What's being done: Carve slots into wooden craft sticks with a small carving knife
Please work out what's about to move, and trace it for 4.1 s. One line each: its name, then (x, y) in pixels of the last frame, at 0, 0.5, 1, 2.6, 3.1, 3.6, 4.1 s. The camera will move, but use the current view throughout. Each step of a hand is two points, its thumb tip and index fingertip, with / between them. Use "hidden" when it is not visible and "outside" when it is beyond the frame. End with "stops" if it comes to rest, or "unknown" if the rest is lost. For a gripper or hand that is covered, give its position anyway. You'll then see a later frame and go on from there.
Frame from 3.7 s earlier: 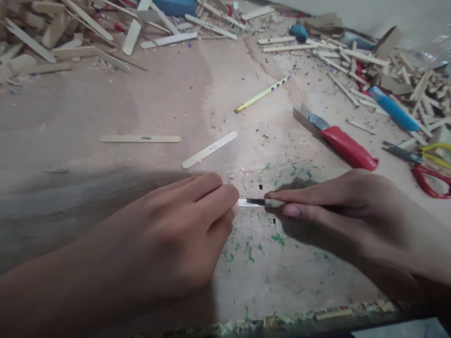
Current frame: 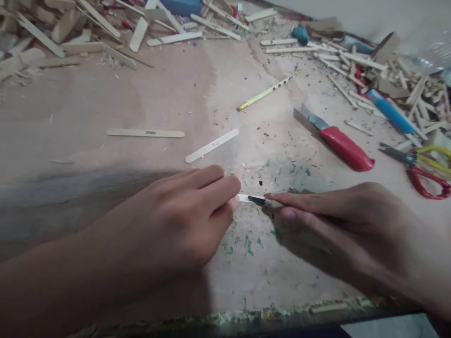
right hand: (276, 210)/(262, 217) (280, 211)/(256, 197) (283, 209)/(263, 200) (273, 201)/(255, 208) (273, 205)/(257, 206) (274, 203)/(255, 204) (273, 202)/(252, 199)

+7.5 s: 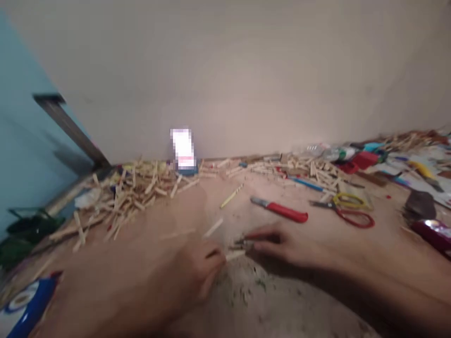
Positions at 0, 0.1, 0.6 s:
small carving knife: (247, 242) (246, 247) (242, 259)
left hand: (229, 275)/(225, 266) (219, 267)/(220, 270) (207, 262)/(214, 275)
right hand: (241, 248)/(244, 252) (244, 251)/(243, 254) (243, 258)/(235, 262)

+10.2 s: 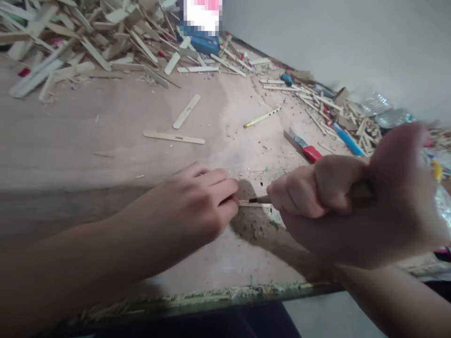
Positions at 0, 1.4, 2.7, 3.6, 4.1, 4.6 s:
small carving knife: (266, 199) (258, 206) (259, 201) (257, 202) (253, 214) (260, 208)
left hand: (215, 200)/(223, 216) (230, 199)/(219, 221) (222, 198)/(217, 221) (226, 199)/(218, 221) stops
right hand: (377, 106)/(350, 207) (351, 189)/(338, 233) (402, 111)/(339, 206) (359, 140)/(340, 213) (348, 188)/(332, 226) (356, 152)/(326, 220)

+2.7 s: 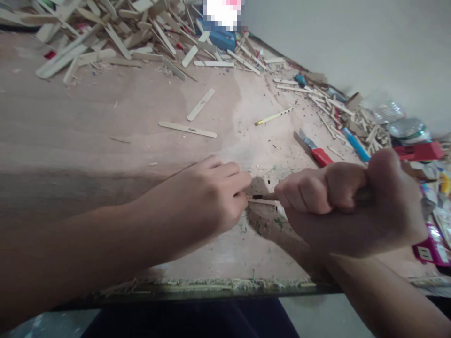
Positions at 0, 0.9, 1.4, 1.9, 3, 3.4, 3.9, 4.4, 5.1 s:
small carving knife: (270, 196) (268, 198) (264, 208) (270, 203) (270, 201) (266, 201) (268, 200) (262, 207) (281, 201)
left hand: (230, 192)/(223, 214) (234, 194)/(224, 215) (234, 192)/(223, 215) (234, 194)/(224, 215) (239, 193)/(223, 213) (241, 194)/(218, 217) (238, 192)/(223, 212) (237, 192)/(223, 213) (233, 193)/(227, 213)
right hand: (431, 112)/(349, 207) (385, 138)/(349, 213) (369, 183)/(342, 225) (375, 152)/(334, 220) (348, 157)/(348, 220) (352, 175)/(347, 231) (369, 139)/(345, 212) (338, 177)/(342, 227) (363, 138)/(328, 217)

